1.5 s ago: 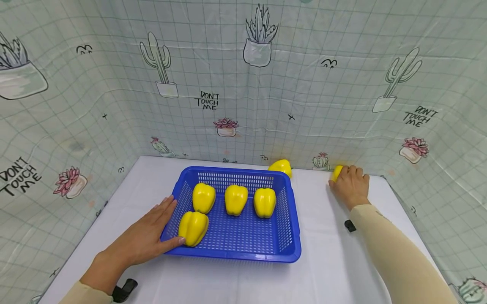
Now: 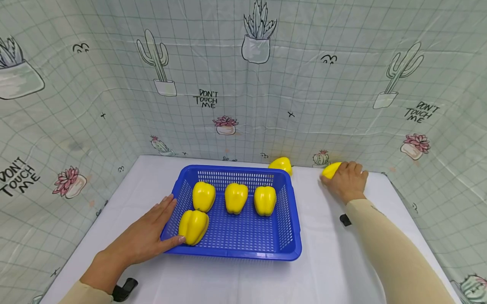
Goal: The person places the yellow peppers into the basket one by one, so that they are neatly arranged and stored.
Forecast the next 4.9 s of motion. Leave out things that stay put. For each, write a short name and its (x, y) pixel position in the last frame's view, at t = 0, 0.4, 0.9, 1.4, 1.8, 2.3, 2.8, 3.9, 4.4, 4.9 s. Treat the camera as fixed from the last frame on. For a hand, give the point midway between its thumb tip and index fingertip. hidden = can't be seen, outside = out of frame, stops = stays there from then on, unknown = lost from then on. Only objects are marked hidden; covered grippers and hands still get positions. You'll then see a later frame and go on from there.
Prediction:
yellow bell pepper: (332, 171) (329, 172) (327, 170) (317, 165) (304, 160) (264, 167) (236, 201) (226, 229) (231, 228) (231, 228)
right hand: (334, 173) (332, 174) (330, 171) (319, 166) (305, 161) (267, 167) (240, 203) (229, 229) (232, 216) (264, 165)

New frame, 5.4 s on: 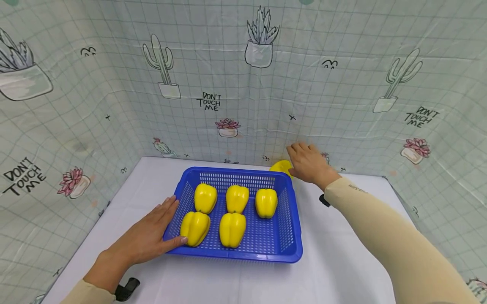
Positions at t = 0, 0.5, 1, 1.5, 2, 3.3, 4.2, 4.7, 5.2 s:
yellow bell pepper: (282, 167) (279, 168) (291, 173) (291, 171) (294, 173) (300, 162) (266, 206) (264, 228) (264, 231)
right hand: (289, 160) (282, 168) (293, 171) (292, 168) (295, 173) (303, 163) (270, 205) (265, 225) (265, 231)

